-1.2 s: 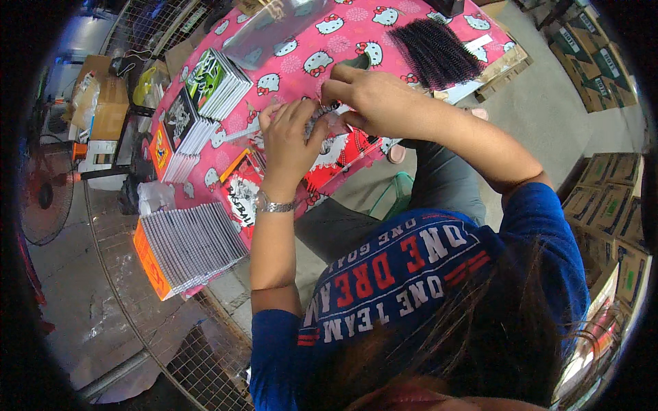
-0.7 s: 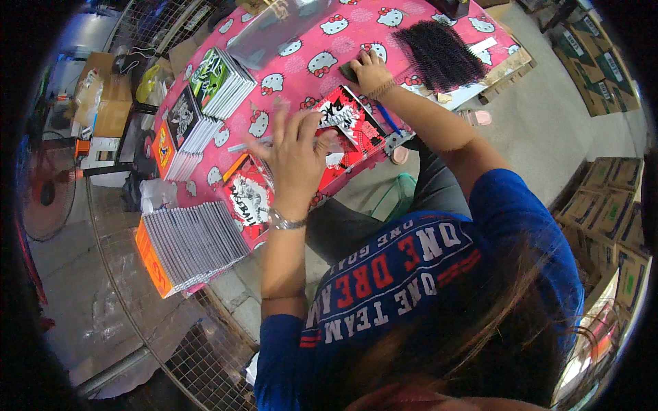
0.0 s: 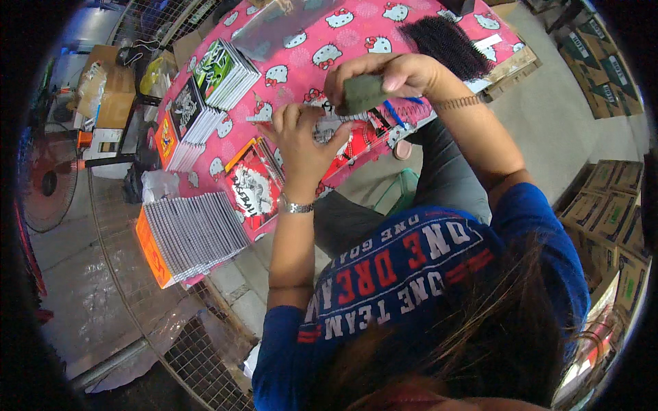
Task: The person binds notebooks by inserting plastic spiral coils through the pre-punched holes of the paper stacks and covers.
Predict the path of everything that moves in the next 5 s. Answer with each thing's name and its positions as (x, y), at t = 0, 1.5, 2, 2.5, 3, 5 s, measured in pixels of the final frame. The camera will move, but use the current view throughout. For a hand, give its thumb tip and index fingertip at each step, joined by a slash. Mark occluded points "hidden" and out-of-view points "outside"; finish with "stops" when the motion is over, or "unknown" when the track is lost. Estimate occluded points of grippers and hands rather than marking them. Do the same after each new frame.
red baseball-cover notebook: (329, 130) (320, 127) (328, 126) (324, 130) (293, 101) (346, 124)
black spiral coil: (427, 106) (379, 101) (368, 110) (346, 115) (287, 81) (363, 100)
dark green rubber pad: (365, 94) (310, 103) (303, 96) (288, 103) (372, 61) (372, 61)
left hand: (346, 128)/(322, 113) (290, 129)/(273, 125) (298, 127)/(284, 122) (297, 124)/(264, 108) (268, 130)/(268, 132) (321, 97)/(318, 88)
right hand: (372, 105)/(336, 105) (315, 109)/(296, 110) (303, 92)/(276, 93) (294, 113)/(279, 113) (384, 97)/(392, 63) (429, 24)/(424, 16)

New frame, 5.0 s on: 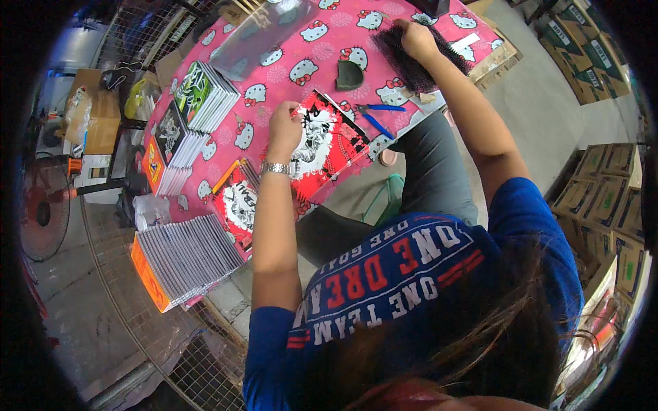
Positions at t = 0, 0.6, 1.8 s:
red baseball-cover notebook: (322, 144) (333, 165) (333, 165)
red and white notebook: (241, 203) (286, 144) (286, 150)
black spiral coil: (403, 49) (337, 109) (336, 119)
left hand: (298, 114)/(295, 106) (300, 136)/(293, 124) (321, 133)/(315, 117)
right hand: (402, 30)/(396, 22) (337, 114)/(323, 106) (335, 118)/(324, 103)

